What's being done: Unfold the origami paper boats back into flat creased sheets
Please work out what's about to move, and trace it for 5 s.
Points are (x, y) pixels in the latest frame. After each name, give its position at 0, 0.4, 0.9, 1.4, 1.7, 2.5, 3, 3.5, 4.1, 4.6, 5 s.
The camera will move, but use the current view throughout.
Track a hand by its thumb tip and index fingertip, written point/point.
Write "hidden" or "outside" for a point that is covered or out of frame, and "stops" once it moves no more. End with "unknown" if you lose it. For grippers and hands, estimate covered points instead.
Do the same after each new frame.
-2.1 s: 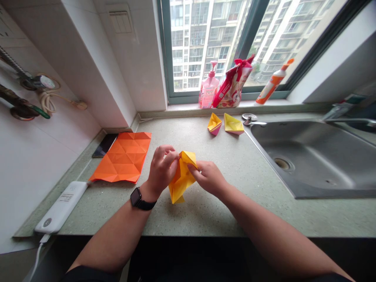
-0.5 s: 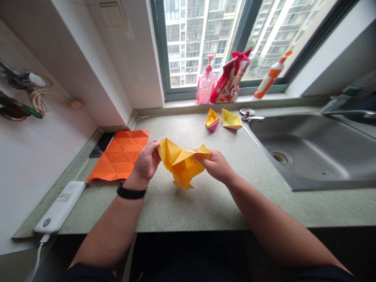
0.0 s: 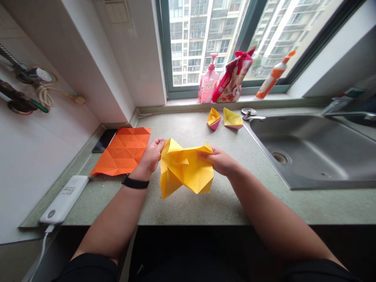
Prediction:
yellow origami paper: (186, 167) (187, 176) (187, 183) (190, 178) (189, 177) (190, 183) (167, 151) (187, 139) (188, 154) (187, 159) (188, 159)
left hand: (170, 139)/(166, 144) (183, 149)/(175, 151) (183, 148)/(187, 152) (176, 147)/(178, 153) (177, 146)/(178, 154) (182, 149)/(179, 154) (148, 135)/(152, 139) (157, 135)/(154, 140) (171, 160)/(170, 161) (185, 170)/(190, 161) (191, 176)/(192, 163)
right hand: (196, 156)/(192, 156) (189, 160)/(184, 161) (187, 151)/(181, 155) (190, 148)/(183, 160) (190, 150)/(189, 155) (184, 164)/(181, 159) (183, 168)/(181, 169) (202, 142)/(199, 143) (199, 152)/(200, 147) (202, 161)/(201, 149) (204, 165)/(200, 146)

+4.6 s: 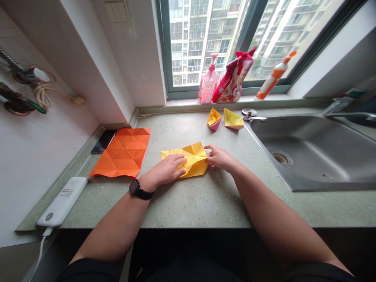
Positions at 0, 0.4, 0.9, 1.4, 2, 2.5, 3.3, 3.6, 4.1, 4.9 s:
yellow origami paper: (187, 161) (188, 161) (188, 160) (186, 160) (187, 161) (185, 166) (183, 158) (178, 149) (178, 144) (179, 153)
left hand: (186, 171)/(190, 162) (191, 177)/(192, 164) (188, 170)/(192, 163) (186, 172)/(192, 162) (185, 176)/(191, 163) (171, 177)/(178, 171) (168, 154)/(165, 154) (164, 140)/(159, 140) (160, 134)/(154, 135) (163, 137)/(161, 137)
right hand: (203, 162)/(201, 150) (204, 167)/(201, 147) (198, 167)/(198, 151) (205, 161)/(202, 164) (209, 168)/(204, 171) (207, 166)/(206, 168) (205, 155)/(200, 144) (198, 166)/(193, 149) (200, 162)/(196, 161) (199, 178)/(193, 168)

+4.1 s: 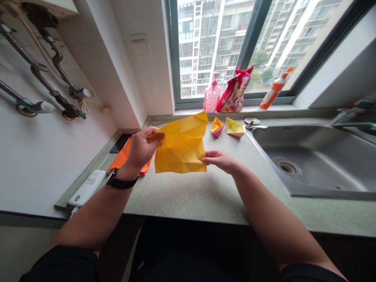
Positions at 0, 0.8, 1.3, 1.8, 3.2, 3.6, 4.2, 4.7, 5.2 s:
yellow origami paper: (181, 144) (182, 152) (180, 145) (197, 143) (189, 143) (191, 164) (193, 168) stops
left hand: (167, 134)/(163, 136) (169, 137)/(168, 138) (163, 136)/(161, 136) (182, 146)/(180, 145) (188, 161)/(196, 162) (190, 192)/(202, 183) (188, 170)/(193, 168) (200, 157)/(202, 151) (195, 153)/(196, 145)
right hand: (200, 161)/(197, 161) (198, 175)/(194, 167) (202, 154)/(201, 148) (194, 155)/(189, 151) (228, 135)/(225, 136) (193, 161)/(188, 160) (191, 173)/(192, 160) (190, 178)/(192, 163) (195, 194)/(194, 175)

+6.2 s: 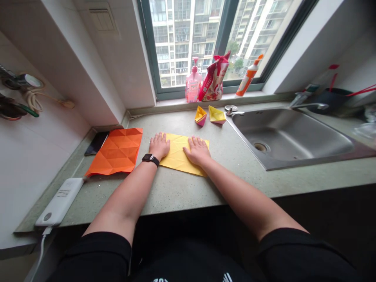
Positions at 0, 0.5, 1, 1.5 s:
left hand: (168, 141)/(165, 134) (187, 148)/(184, 138) (160, 142)/(157, 135) (173, 142)/(171, 135)
right hand: (183, 147)/(189, 139) (191, 147)/(196, 138) stops

